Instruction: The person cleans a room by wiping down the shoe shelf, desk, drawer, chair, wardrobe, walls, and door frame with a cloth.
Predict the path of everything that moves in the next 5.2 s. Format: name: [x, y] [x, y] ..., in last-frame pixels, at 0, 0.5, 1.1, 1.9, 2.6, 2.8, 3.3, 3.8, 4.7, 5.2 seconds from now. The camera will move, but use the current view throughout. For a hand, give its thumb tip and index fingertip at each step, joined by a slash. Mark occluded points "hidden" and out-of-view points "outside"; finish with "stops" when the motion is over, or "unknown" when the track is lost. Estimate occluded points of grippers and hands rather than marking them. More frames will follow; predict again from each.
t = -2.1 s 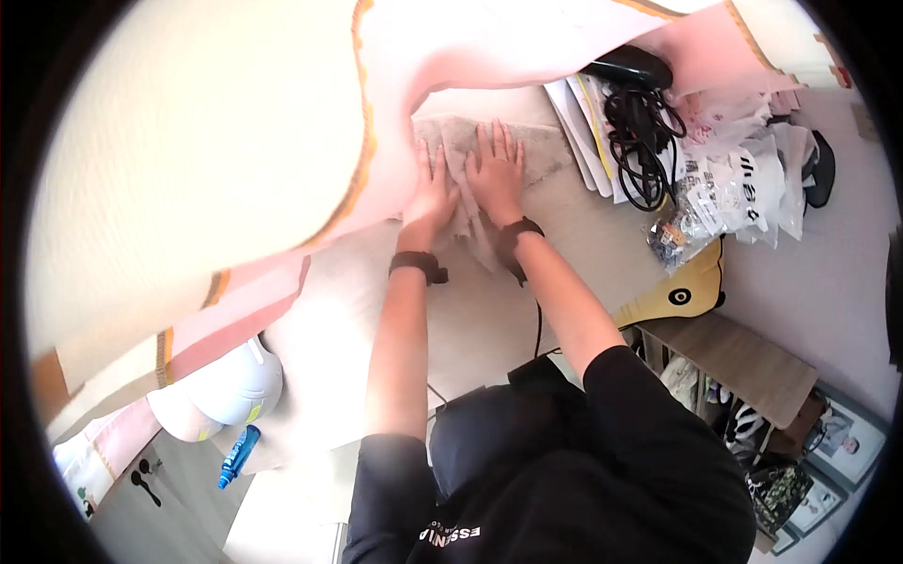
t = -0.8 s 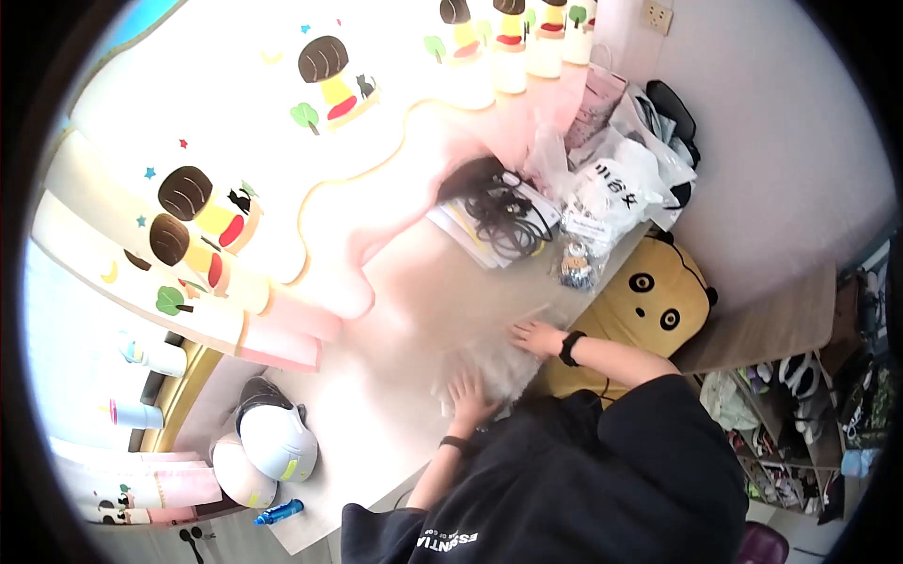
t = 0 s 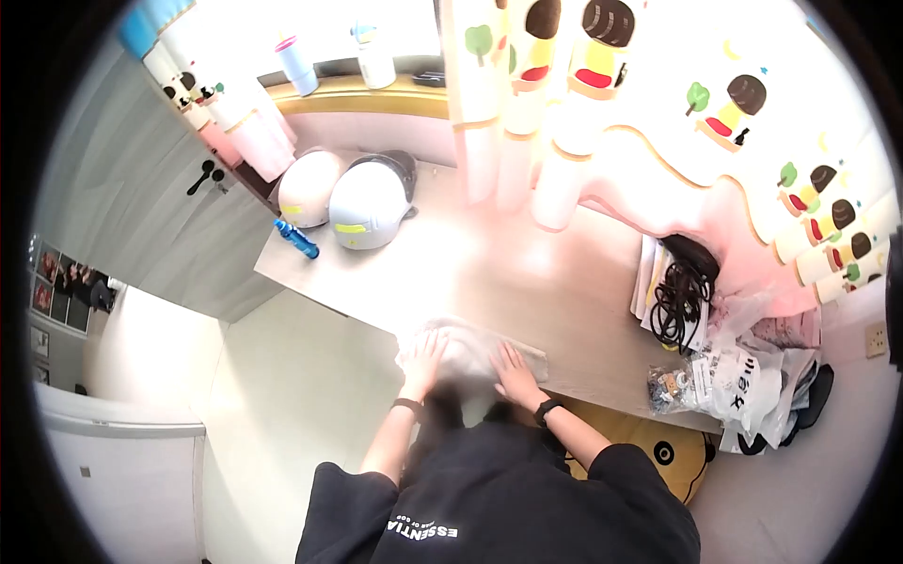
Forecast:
light grey cleaning cloth: [470, 352] [402, 320] [382, 305] [476, 343] [432, 477] [390, 554] outside outside outside outside
left hand: [432, 362]/[445, 337] [372, 328]/[377, 305] [364, 327]/[362, 288] [450, 371]/[462, 329] [434, 459]/[438, 468] [401, 528]/[406, 540] outside outside outside outside
right hand: [496, 386]/[490, 354] [419, 348]/[419, 307] [395, 329]/[398, 299] [494, 376]/[486, 350] [414, 505]/[424, 499] outside/[381, 563] outside outside outside outside

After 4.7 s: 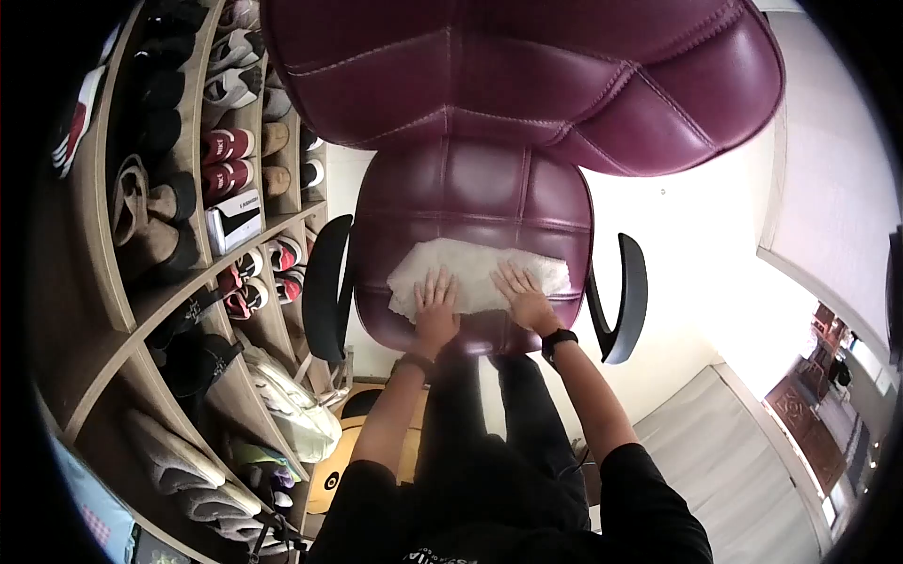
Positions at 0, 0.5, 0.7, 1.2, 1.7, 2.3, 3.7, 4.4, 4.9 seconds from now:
light grey cleaning cloth: [476, 275] [496, 210] [546, 248] [769, 200] [808, 95] hidden hidden hidden hidden
left hand: [453, 311]/[454, 273] [467, 250]/[470, 213] [520, 286]/[520, 260] [751, 206]/[750, 198] [815, 91]/[812, 82] unknown
right hand: [509, 302]/[494, 270] [524, 241]/[515, 198] [577, 261]/[559, 241] [784, 222]/[777, 200] [810, 115]/[804, 105] unknown

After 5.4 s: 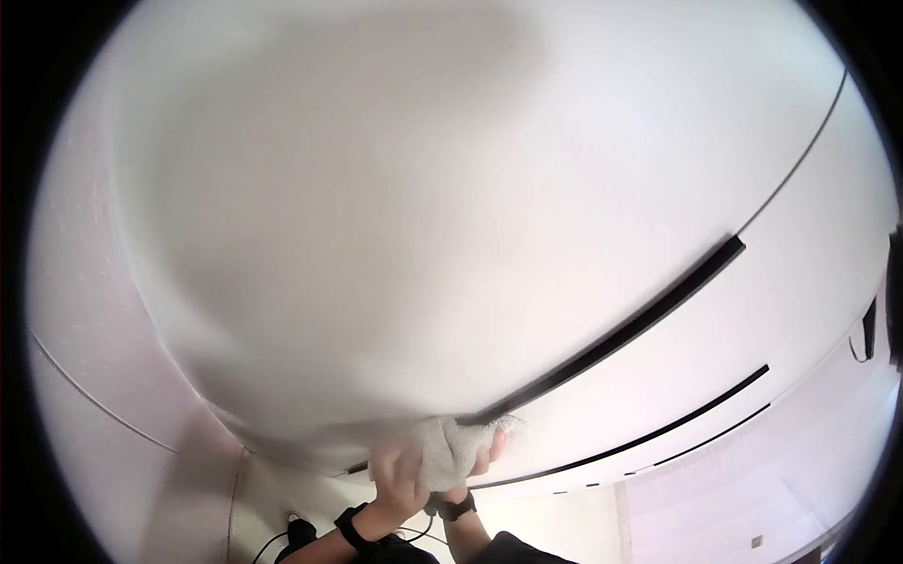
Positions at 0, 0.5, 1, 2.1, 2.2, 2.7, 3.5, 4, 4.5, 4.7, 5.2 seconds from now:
light grey cleaning cloth: [449, 450] [588, 448] [604, 451] [586, 528] [601, 539] outside outside outside outside outside outside
left hand: [425, 470]/[415, 448] [576, 470]/[590, 461] [578, 469]/[597, 459] [566, 547]/[570, 529] [581, 556]/[584, 541] outside outside outside outside outside outside
right hand: [420, 437]/[460, 439] [573, 448]/[601, 438] [601, 456]/[628, 448] [598, 535]/[604, 519] [614, 546]/[619, 529] outside outside outside outside outside outside

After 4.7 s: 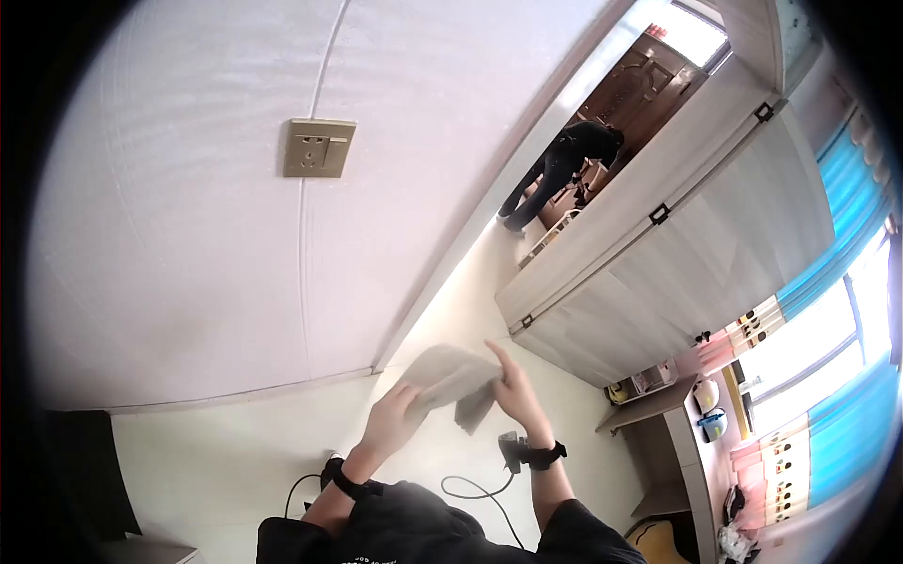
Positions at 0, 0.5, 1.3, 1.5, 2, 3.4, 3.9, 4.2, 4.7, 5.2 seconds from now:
light grey cleaning cloth: [453, 379] [529, 224] [517, 177] [524, 164] [514, 144] [540, 151] [542, 98] [506, 107] [527, 114] [518, 183]
left hand: [422, 410]/[423, 387] [487, 237]/[482, 223] [502, 188]/[504, 195] [522, 177]/[515, 182] [526, 156]/[536, 160] [538, 176]/[551, 178] [541, 128]/[553, 121] [500, 136]/[506, 124] [537, 131]/[533, 126] [540, 176]/[544, 176]
right hand: [495, 382]/[482, 347] [558, 227]/[556, 215] [528, 174]/[521, 158] [526, 155]/[521, 144] [520, 136]/[508, 127] [519, 138]/[522, 121] [538, 108]/[551, 85] [512, 110]/[516, 91] [528, 121]/[524, 102] [504, 204]/[489, 186]

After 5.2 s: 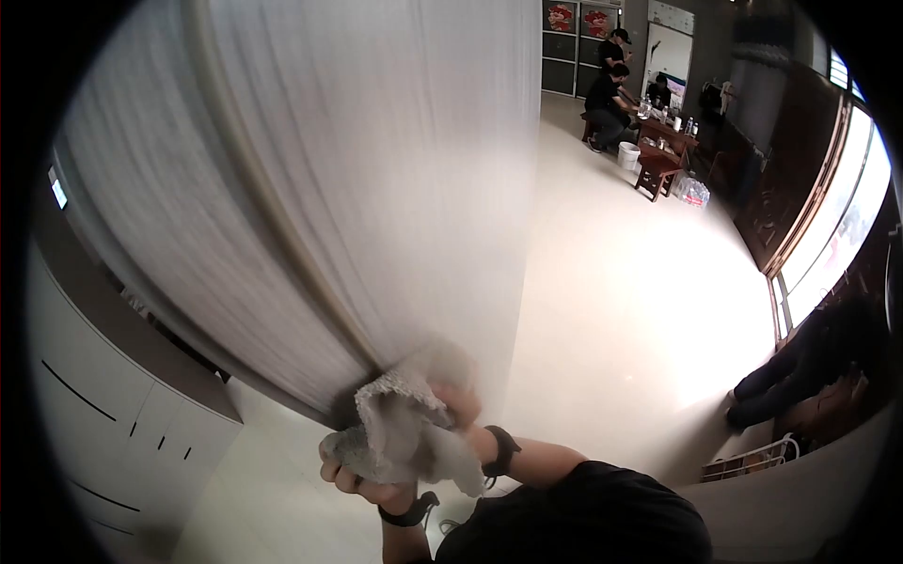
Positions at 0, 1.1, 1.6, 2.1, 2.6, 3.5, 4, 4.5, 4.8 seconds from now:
light grey cleaning cloth: [402, 423] [392, 425] [417, 468] [393, 428] [430, 450] [372, 463] [342, 469] [262, 387] [239, 366]
left hand: [406, 440]/[377, 446] [418, 450]/[380, 412] [416, 469]/[401, 448] [415, 451]/[408, 427] [430, 462]/[422, 446] [393, 480]/[377, 446] [355, 495]/[340, 461] [269, 419]/[256, 385] [256, 391]/[240, 359]
right hand: [402, 434]/[400, 396] [388, 428]/[395, 414] [420, 472]/[426, 454] [389, 448]/[394, 434] [454, 429]/[443, 419] [373, 479]/[375, 473] [350, 479]/[350, 471] [264, 396]/[268, 387] [237, 378]/[235, 359]

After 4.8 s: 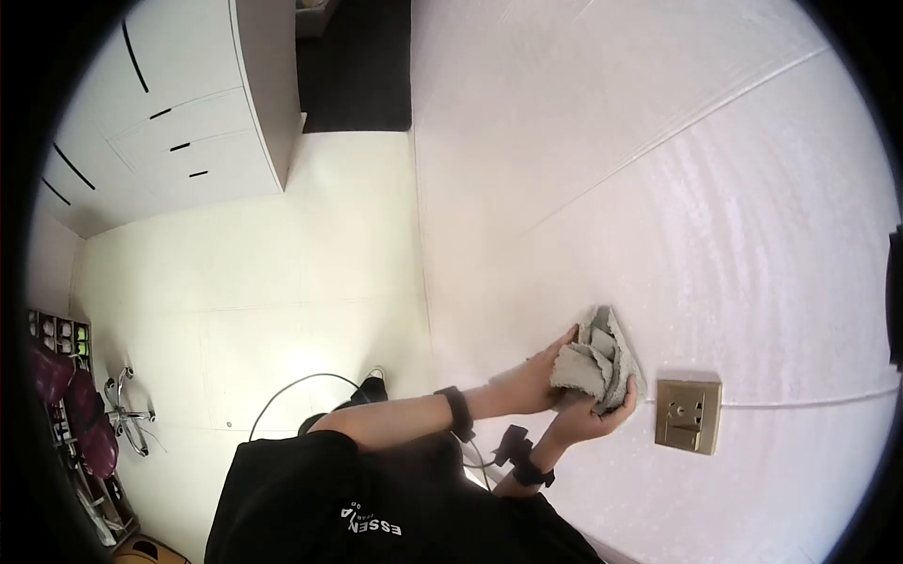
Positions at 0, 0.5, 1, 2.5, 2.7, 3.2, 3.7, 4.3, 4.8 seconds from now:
light grey cleaning cloth: [595, 362] [605, 311] [566, 135] outside outside outside outside hidden hidden
left hand: [573, 396]/[595, 348] [589, 324]/[600, 280] [538, 142]/[554, 123] outside outside outside outside unknown
right hand: [600, 393]/[631, 383] [601, 341]/[630, 326] [571, 145]/[598, 143] outside outside outside outside unknown

